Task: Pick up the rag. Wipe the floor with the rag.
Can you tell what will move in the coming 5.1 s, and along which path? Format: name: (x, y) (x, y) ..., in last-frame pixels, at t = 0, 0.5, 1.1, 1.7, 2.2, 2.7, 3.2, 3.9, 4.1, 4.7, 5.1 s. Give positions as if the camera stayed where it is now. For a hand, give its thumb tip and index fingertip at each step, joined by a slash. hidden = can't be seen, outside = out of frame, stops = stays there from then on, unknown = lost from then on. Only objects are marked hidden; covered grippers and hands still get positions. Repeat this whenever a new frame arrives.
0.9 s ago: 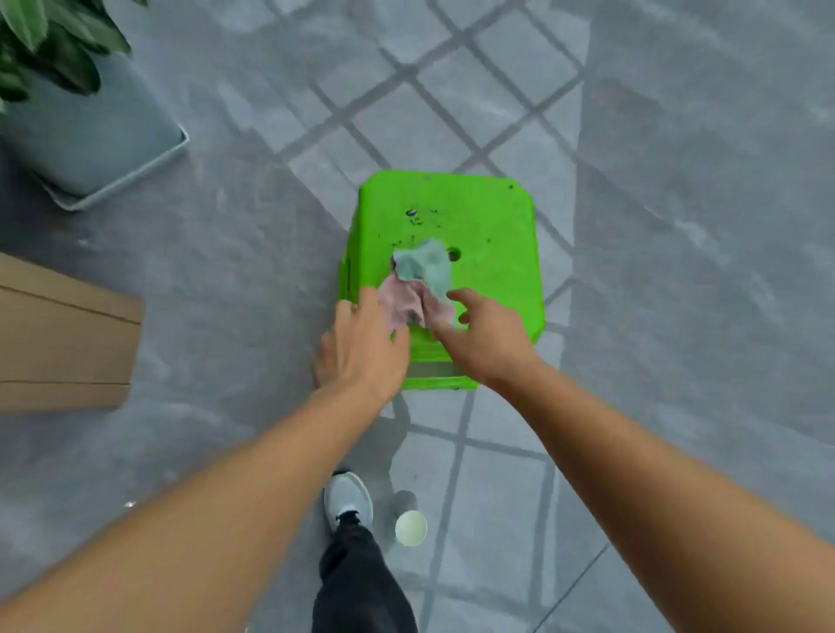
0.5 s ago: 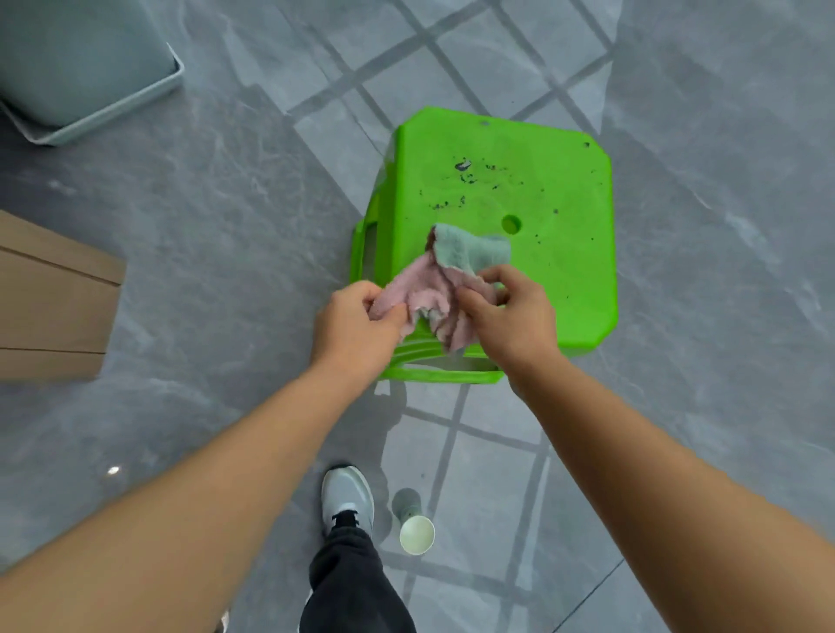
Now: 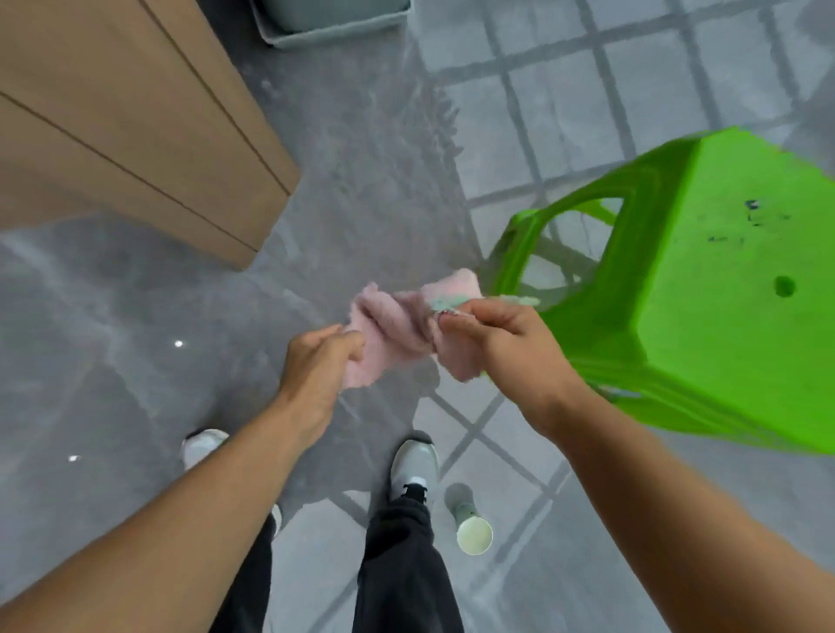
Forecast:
pink and green rag: (411, 326) (300, 376) (358, 298) (316, 293) (295, 267) (334, 230) (321, 225) (247, 311) (255, 307) (278, 260) (254, 282)
left hand: (364, 354)/(345, 355) (296, 360)/(304, 358) (344, 286)/(340, 284) (277, 321)/(275, 324) (232, 343)/(196, 350) stops
right hand: (446, 319)/(452, 349) (300, 349)/(290, 361) (343, 268)/(345, 274) (328, 243)/(322, 239) (281, 277)/(285, 238) (325, 232)/(335, 200) (305, 236)/(322, 200) (244, 323)/(238, 293) (263, 296)/(255, 283) (271, 243)/(266, 216) (245, 304)/(261, 261)

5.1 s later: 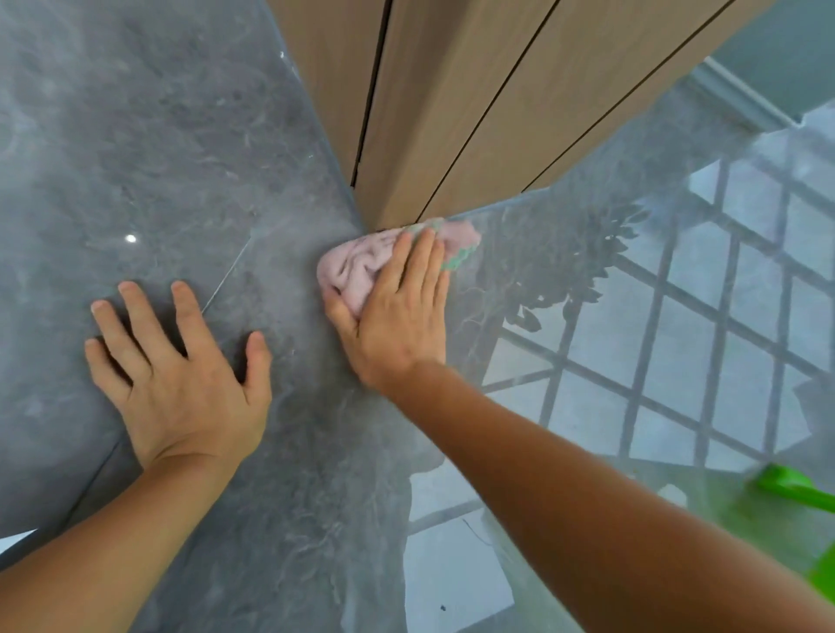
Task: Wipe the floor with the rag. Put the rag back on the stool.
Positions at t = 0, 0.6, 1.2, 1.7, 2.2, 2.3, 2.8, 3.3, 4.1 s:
pink and green rag: (385, 265) (334, 316) (337, 322) (280, 197) (198, 21) (245, 123) (204, 61) (587, 240) hidden
right hand: (336, 288)/(417, 242) (289, 359)/(337, 285) (325, 364)/(347, 290) (275, 238)/(300, 166) (185, 54)/outside (234, 157)/(267, 91) (185, 93)/(219, 25) (563, 240)/(599, 213) unknown

